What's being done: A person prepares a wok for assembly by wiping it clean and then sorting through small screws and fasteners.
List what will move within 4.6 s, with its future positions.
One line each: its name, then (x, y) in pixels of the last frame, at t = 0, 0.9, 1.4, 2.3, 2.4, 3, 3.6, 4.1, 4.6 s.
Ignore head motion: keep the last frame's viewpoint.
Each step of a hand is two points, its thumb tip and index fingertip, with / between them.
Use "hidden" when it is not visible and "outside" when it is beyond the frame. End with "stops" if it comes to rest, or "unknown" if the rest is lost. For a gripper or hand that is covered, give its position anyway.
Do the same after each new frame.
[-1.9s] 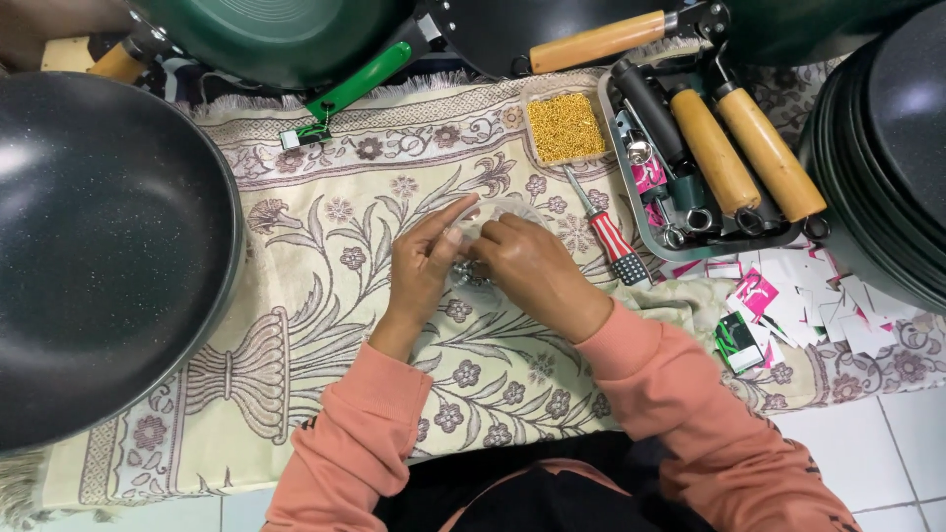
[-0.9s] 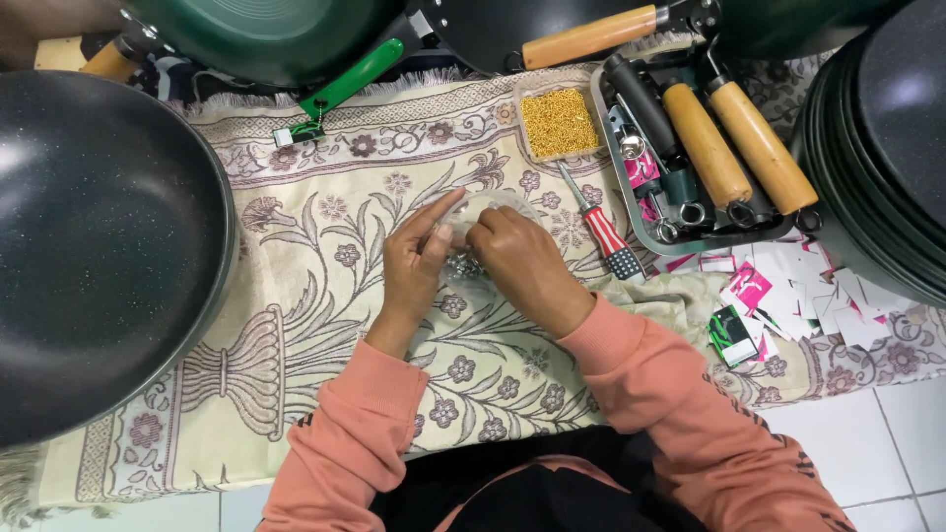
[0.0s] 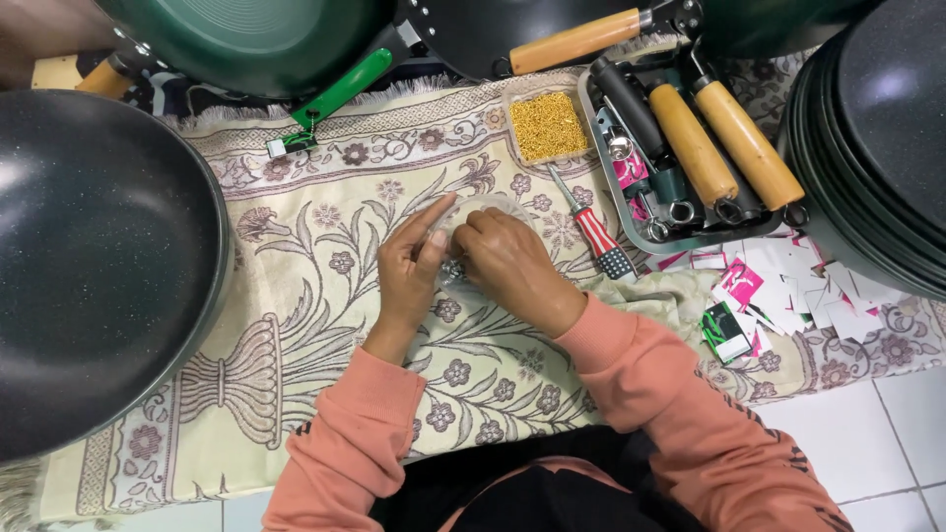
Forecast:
clear plastic tub of screws: (476, 244) (477, 244) (476, 242) (482, 243) (481, 244) (427, 213) (457, 231) (471, 241) (472, 243)
left hand: (443, 235)/(452, 193) (441, 235)/(452, 193) (443, 236)/(455, 192) (449, 241)/(458, 199) (448, 239)/(457, 198) (376, 207)/(384, 181) (405, 219)/(416, 182) (438, 238)/(449, 196) (438, 239)/(450, 196)
right hand: (470, 253)/(466, 249) (471, 254)/(469, 250) (452, 268)/(453, 266) (473, 286)/(474, 284) (470, 287)/(474, 286) (498, 249)/(500, 245) (497, 210)/(501, 213) (476, 254)/(469, 258) (471, 279)/(457, 280)

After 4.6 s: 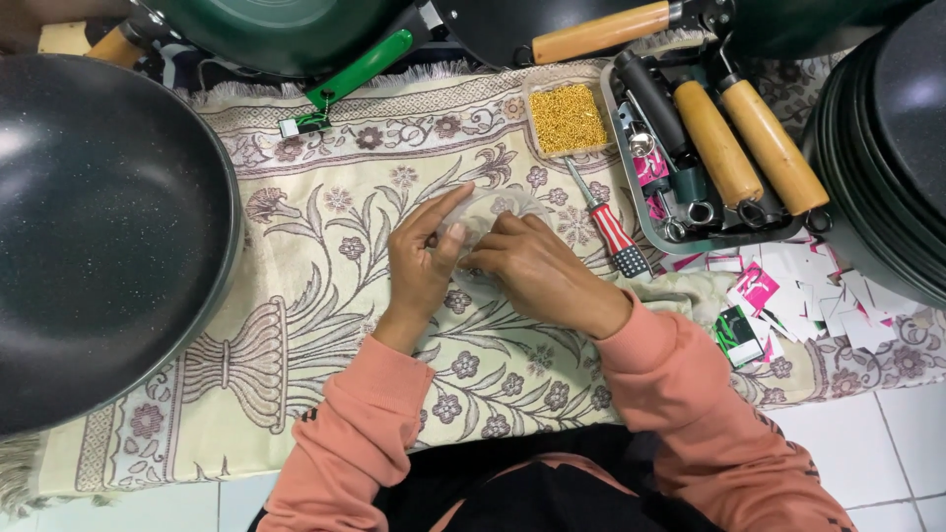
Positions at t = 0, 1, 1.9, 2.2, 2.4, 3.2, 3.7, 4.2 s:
clear plastic tub of screws: (492, 233) (498, 235) (496, 235) (490, 230) (475, 219) (439, 198) stops
left hand: (459, 228)/(472, 185) (460, 230)/(472, 186) (459, 226)/(470, 183) (454, 221)/(464, 184) (425, 204)/(435, 175) (378, 189)/(398, 168) stops
right hand: (487, 271)/(473, 271) (489, 279)/(470, 276) (487, 288)/(471, 277) (485, 267)/(471, 257) (511, 235)/(501, 211) (525, 242)/(512, 239) (532, 268)/(519, 260) (549, 248)/(539, 252)

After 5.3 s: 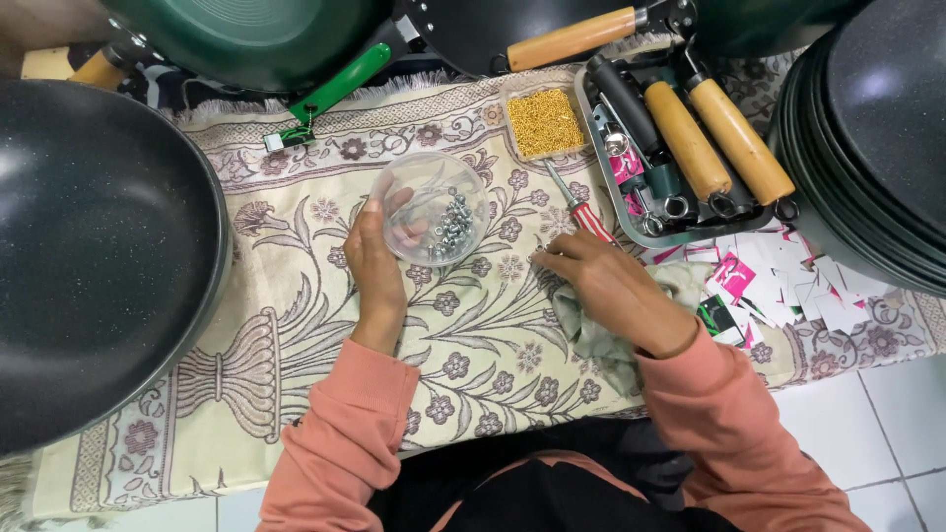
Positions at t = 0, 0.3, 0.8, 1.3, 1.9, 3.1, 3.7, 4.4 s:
clear plastic tub of screws: (430, 210) (434, 210) (500, 265) (662, 297) (787, 289) (797, 293) stops
left hand: (367, 200)/(386, 179) (372, 202)/(392, 178) (451, 227)/(486, 208) (455, 231)/(496, 219) (500, 263)/(522, 247) (584, 261)/(588, 224) stops
right hand: (564, 277)/(546, 269) (567, 285)/(558, 283) (542, 313)/(539, 287) (675, 361)/(674, 356) (759, 321)/(770, 322) (643, 214)/(646, 192) (642, 190)/(642, 168) (626, 182)/(635, 137)

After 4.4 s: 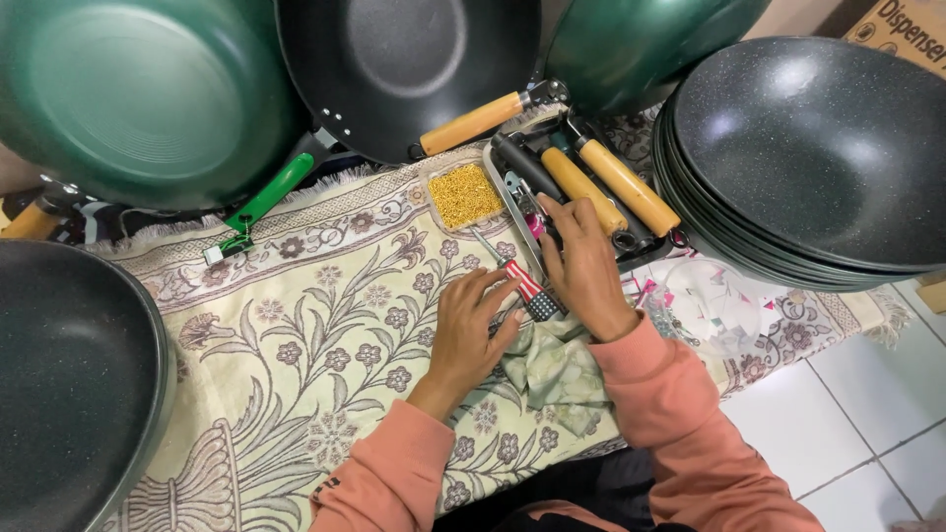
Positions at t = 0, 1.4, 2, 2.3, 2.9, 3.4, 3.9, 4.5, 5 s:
metal rod with green cap and ring: hidden (510, 274) (545, 319) (549, 320) (559, 351) stops
black pan handle: (526, 170) (526, 170) (526, 170) (526, 170) (526, 170) (526, 170) (518, 155) (529, 150) (516, 201)
wooden pan handle: (582, 191) (582, 191) (582, 191) (582, 191) (582, 191) (582, 191) (582, 191) (563, 188) (549, 187)
left hand: (519, 311)/(519, 280) (403, 258)/(419, 251) (480, 292)/(480, 261) (499, 309)/(504, 265) (510, 316)/(514, 272) (496, 298)/(498, 264) (484, 287)/(487, 256) (481, 284)/(482, 253) (477, 283)/(479, 251)
right hand: (544, 234)/(541, 195) (517, 284)/(498, 257) (552, 347)/(547, 322) (548, 346)/(546, 316) (545, 336)/(553, 301) (541, 209)/(532, 189) (526, 169)/(516, 150) (524, 170)/(528, 134) (531, 209)/(518, 188)

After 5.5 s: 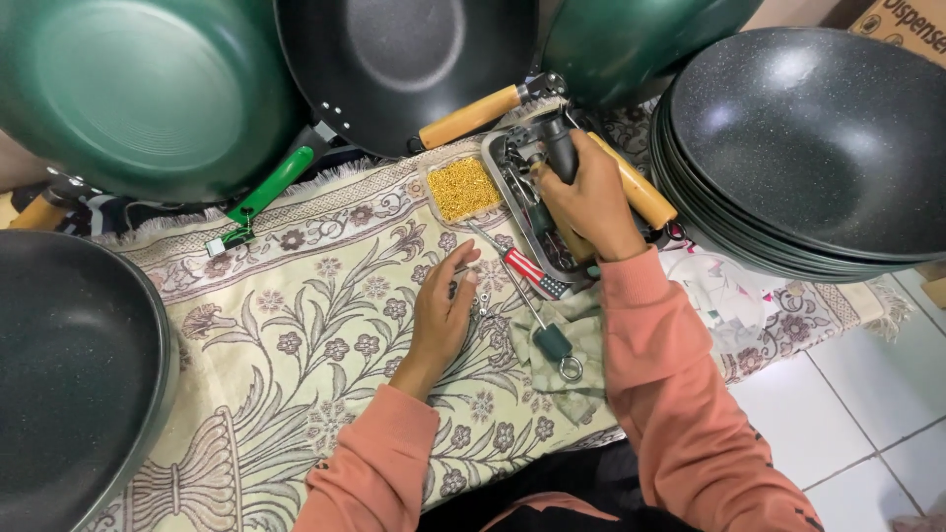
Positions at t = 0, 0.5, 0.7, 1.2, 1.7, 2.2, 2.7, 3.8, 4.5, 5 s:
black pan handle: (562, 154) (502, 256) (499, 280) (536, 253) (528, 286) (533, 299) (556, 314) stops
metal handle bracket: hidden (461, 259) (474, 258) (484, 276) (484, 276) (486, 275) stops
green wok with speckled black interior: (825, 142) (825, 142) (825, 142) (825, 142) (825, 142) (825, 142) (825, 142) (825, 142) (816, 145) (863, 117)
left hand: (471, 273)/(471, 242) (467, 275)/(456, 241) (473, 287)/(466, 250) (474, 290)/(470, 254) (470, 286)/(474, 257) (478, 292)/(474, 261) (462, 295)/(464, 280) (665, 165)/(634, 125) (673, 138)/(660, 94) (694, 130)/(694, 56)
right hand: (542, 174)/(549, 152) (496, 278)/(490, 249) (497, 301)/(490, 273) (518, 269)/(525, 217) (518, 301)/(520, 254) (544, 327)/(544, 311) (500, 349)/(494, 329) (915, 254)/outside (943, 231)/outside outside

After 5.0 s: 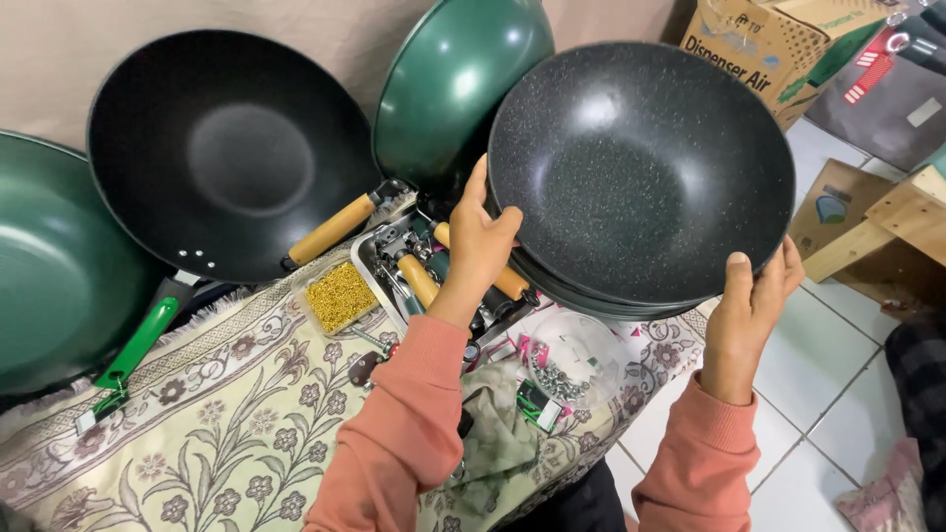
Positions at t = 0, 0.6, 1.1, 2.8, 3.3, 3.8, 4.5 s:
green wok with speckled black interior: (641, 174) (596, 220) (308, 409) (126, 512) outside outside (219, 503)
left hand: (509, 213)/(494, 150) (425, 345)/(369, 274) outside outside unknown
right hand: (742, 263)/(766, 218) (710, 350)/(776, 285) (426, 455)/(447, 364) (375, 492)/(359, 438) (399, 495)/(395, 413) (367, 495)/(365, 420) outside/(348, 468)

